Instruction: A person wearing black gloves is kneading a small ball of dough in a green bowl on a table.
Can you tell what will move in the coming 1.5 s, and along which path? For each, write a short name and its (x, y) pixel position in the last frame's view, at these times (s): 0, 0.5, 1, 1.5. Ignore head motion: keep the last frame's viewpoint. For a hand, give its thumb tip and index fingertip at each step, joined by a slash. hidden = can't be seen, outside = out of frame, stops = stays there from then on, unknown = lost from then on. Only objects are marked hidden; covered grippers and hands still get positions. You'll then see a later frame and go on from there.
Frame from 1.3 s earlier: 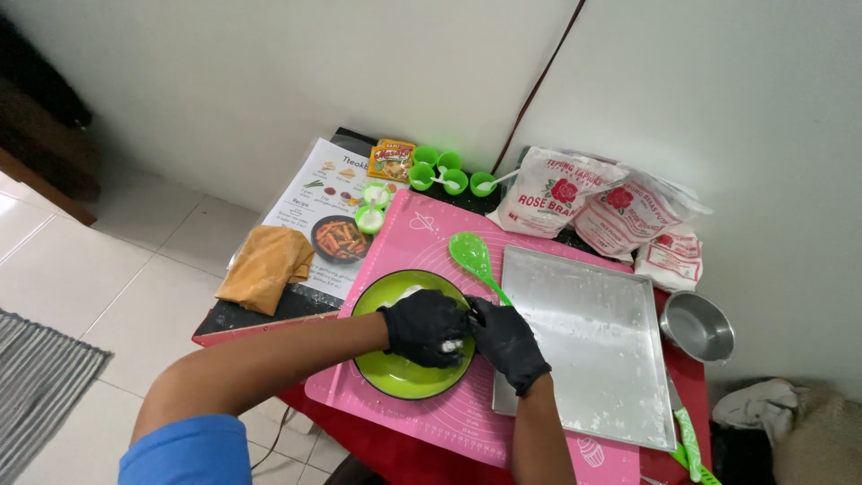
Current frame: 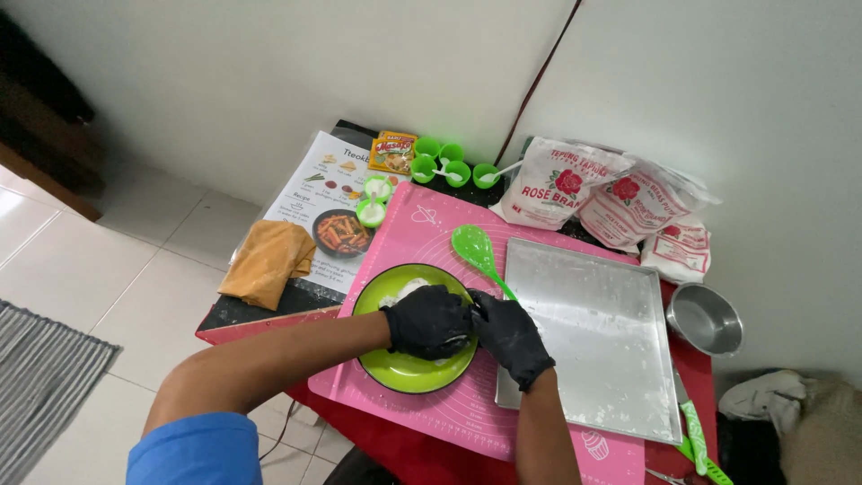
left hand: (467, 342)/(457, 332) (459, 352)/(462, 328) (443, 369)/(471, 344) (455, 362)/(471, 340)

